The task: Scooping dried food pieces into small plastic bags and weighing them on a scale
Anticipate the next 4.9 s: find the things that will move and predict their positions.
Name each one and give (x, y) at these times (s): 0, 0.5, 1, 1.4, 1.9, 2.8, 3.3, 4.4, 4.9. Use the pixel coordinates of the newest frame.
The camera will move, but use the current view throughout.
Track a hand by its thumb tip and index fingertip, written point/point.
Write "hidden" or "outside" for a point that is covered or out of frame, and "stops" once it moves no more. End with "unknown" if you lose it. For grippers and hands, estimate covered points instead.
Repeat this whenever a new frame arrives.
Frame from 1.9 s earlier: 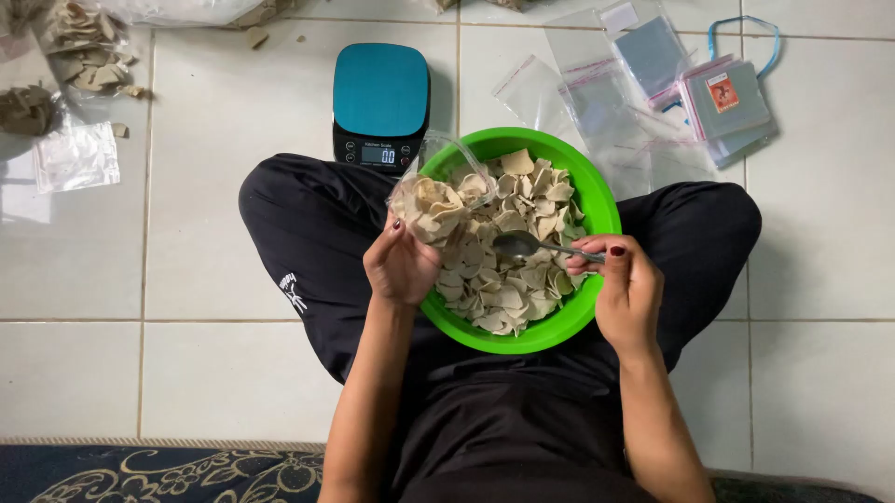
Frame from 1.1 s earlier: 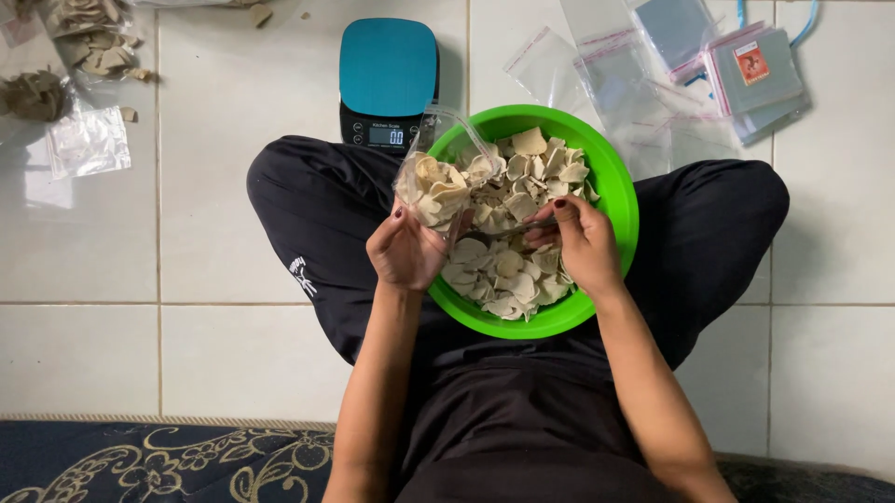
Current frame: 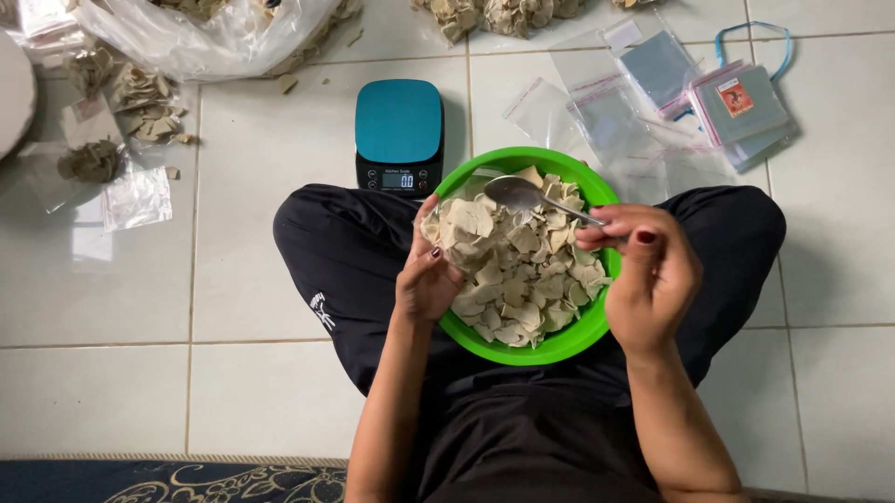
metal spoon: (559, 207) (540, 239) (542, 220) (587, 206) (640, 189) (635, 243) (592, 262) stops
small clear bag of dried pieces: (468, 224) (475, 215) (490, 203) (454, 130) (398, 112) stops
left hand: (435, 252)/(432, 195) (447, 240)/(417, 184) (455, 211)/(448, 175) (420, 119)/(426, 118) (373, 103)/(375, 112) (355, 133)/(346, 119) (364, 173)/(345, 146) (382, 115)/(362, 97) (391, 101)/(382, 103)
right hand: (651, 231)/(611, 235) (536, 232)/(538, 240) (525, 206)/(526, 211) (516, 140)/(515, 135) (663, 124)/(635, 135) (698, 203)/(636, 199) (647, 243)/(614, 242) stops

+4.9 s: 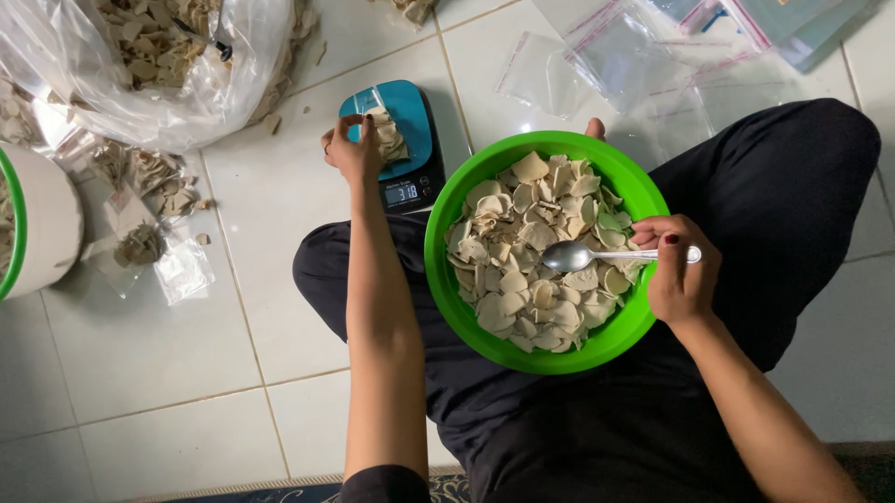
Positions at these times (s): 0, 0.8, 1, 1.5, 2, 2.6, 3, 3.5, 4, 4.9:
metal spoon: (618, 254) (616, 271) (637, 268) (630, 323) (604, 300) (631, 288) (634, 278) (628, 284) (651, 262) (658, 244)
small clear bag of dried pieces: (382, 131) (377, 245) (416, 258) (505, 297) (517, 303) (522, 326) (521, 326) (517, 329) (491, 308) (369, 144)
left hand: (370, 118)/(363, 122) (383, 270)/(344, 221) (433, 289)/(385, 221) (516, 317)/(486, 282) (525, 326)/(500, 286) (525, 350)/(503, 294) (520, 347)/(502, 291) (520, 342)/(505, 296) (473, 317)/(456, 301) (349, 137)/(351, 141)
right hand: (674, 230)/(636, 230) (678, 247)/(641, 245) (699, 238)/(665, 254) (755, 376)/(718, 341) (666, 315)/(645, 302) (717, 243)/(678, 264) (716, 225)/(683, 252) (712, 237)/(677, 261) (705, 237)/(683, 247) (710, 220)/(684, 231)

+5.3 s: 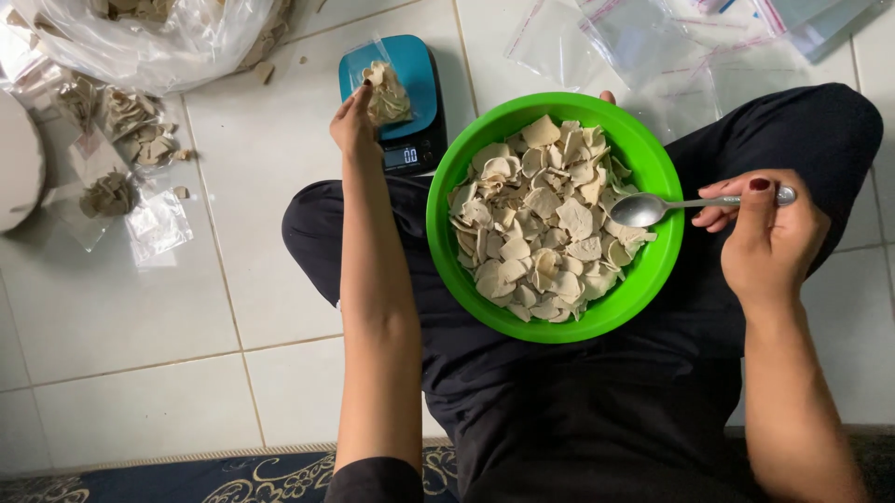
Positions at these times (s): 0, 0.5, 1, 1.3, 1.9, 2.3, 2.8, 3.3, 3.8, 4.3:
metal spoon: (696, 204) (697, 209) (655, 211) (656, 209) (655, 197) (642, 201) stops
small clear bag of dried pieces: (382, 89) (385, 85) (385, 85) (385, 85) (385, 85) (383, 89) outside outside outside outside
left hand: (371, 85)/(365, 87) (337, 109)/(326, 104) (346, 191)/(339, 184) (343, 190)/(338, 185) (358, 85)/(342, 77) (361, 73)/(359, 81) outside outside outside (494, 2)/outside
right hand: (760, 177)/(731, 193) (766, 181)/(730, 197) (723, 181)/(697, 195) (721, 181)/(696, 192) (721, 162)/(694, 173) (700, 170)/(682, 179) (700, 171)/(679, 185) (702, 169)/(677, 187) stops

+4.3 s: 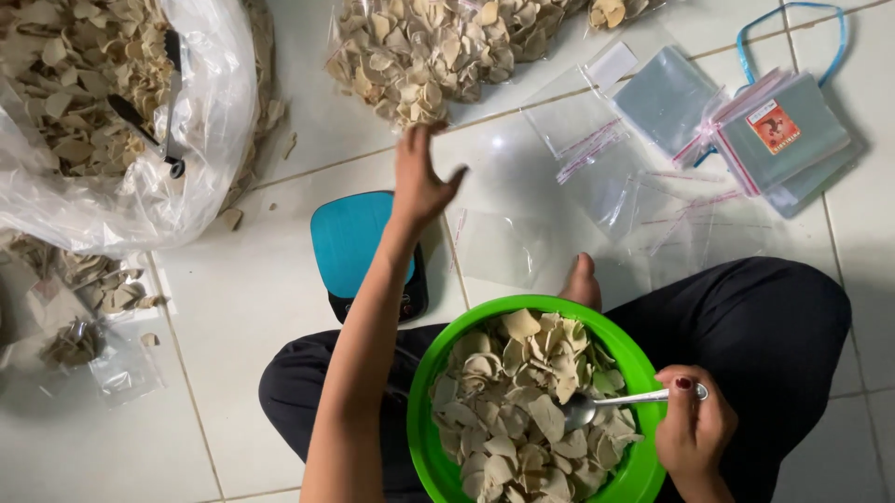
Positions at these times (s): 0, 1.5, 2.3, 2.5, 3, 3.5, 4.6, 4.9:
metal spoon: (629, 400) (620, 448) outside outside (596, 498) outside (568, 498) (642, 481)
small clear bag with pink seal strip: (503, 249) (443, 393) (488, 494) outside (513, 500) (480, 467) outside outside
left hand: (466, 170)/(444, 126) (450, 380)/(424, 346) (501, 472)/(490, 471) (445, 471)/(488, 433) (481, 422)/(459, 381) (447, 412)/(437, 404) (513, 480)/(508, 476) (463, 466)/(468, 460)
right hand: (686, 379)/(662, 379) (685, 441)/(645, 432) (535, 493)/(554, 474) (550, 496)/(555, 491) (554, 482)/(567, 470) outside outside/(606, 500) outside/(706, 502)

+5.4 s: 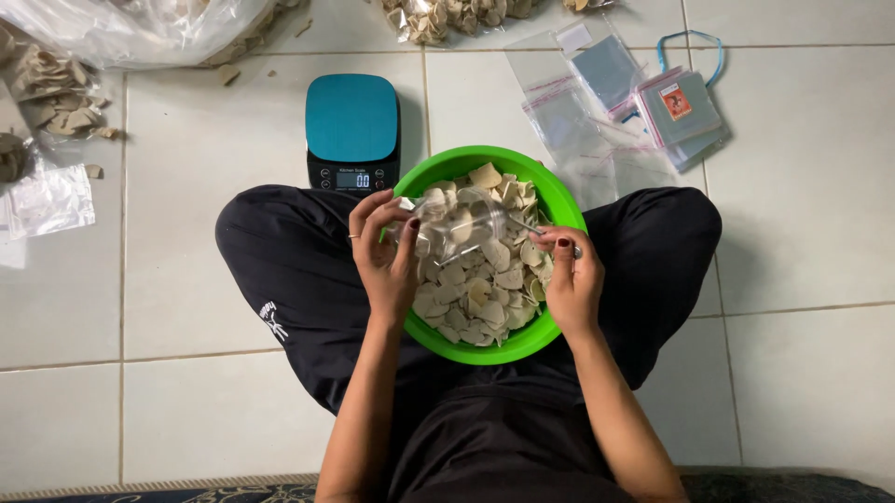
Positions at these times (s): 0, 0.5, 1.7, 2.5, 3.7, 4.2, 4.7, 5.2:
metal spoon: (520, 224) (504, 240) (486, 205) (598, 222) (491, 222) (504, 253) (575, 247) (486, 230)
small clear bag with pink seal strip: (459, 228) (450, 233) (445, 229) (441, 225) (446, 228) (442, 232) (446, 228) (449, 236)
left hand: (415, 217)/(409, 215) (408, 214)/(409, 208) (402, 214)/(402, 206) (414, 211)/(415, 204) (399, 214)/(402, 209) (403, 213)/(407, 208) (405, 212)/(407, 206) (425, 222)/(425, 204)
right hand: (566, 237)/(545, 241) (547, 245)/(534, 254) (536, 190)/(516, 200) (666, 213)/(636, 221) (537, 224)/(521, 230) (539, 238)/(520, 247) (624, 233)/(600, 242) (533, 225)/(512, 230)

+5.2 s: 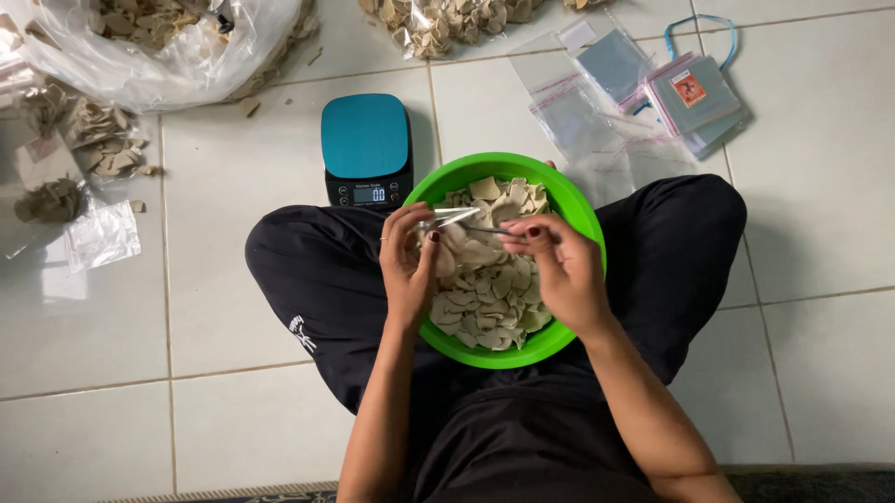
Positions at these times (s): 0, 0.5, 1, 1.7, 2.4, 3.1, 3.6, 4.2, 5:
metal spoon: (492, 232) (543, 227) (629, 215) (617, 220) (608, 251) (565, 274) (614, 249) (592, 240) (552, 233)
small clear bag with pink seal strip: (459, 240) (467, 242) (456, 234) (442, 230) (450, 228) (453, 230) (473, 243) stops
left hand: (435, 229)/(433, 212) (475, 260)/(448, 207) (453, 260)/(420, 207) (441, 251)/(414, 206) (445, 249)/(423, 210) (448, 260)/(429, 206) (468, 268)/(450, 215) (480, 277)/(467, 225) (482, 274)/(465, 227)
right hand: (537, 224)/(518, 230) (603, 235)/(576, 234) (708, 227)/(677, 226) (653, 217)/(637, 226) (655, 232)/(634, 244) (602, 249)/(588, 260) (670, 226)/(650, 241) (647, 215)/(627, 231) (620, 255)/(593, 256)

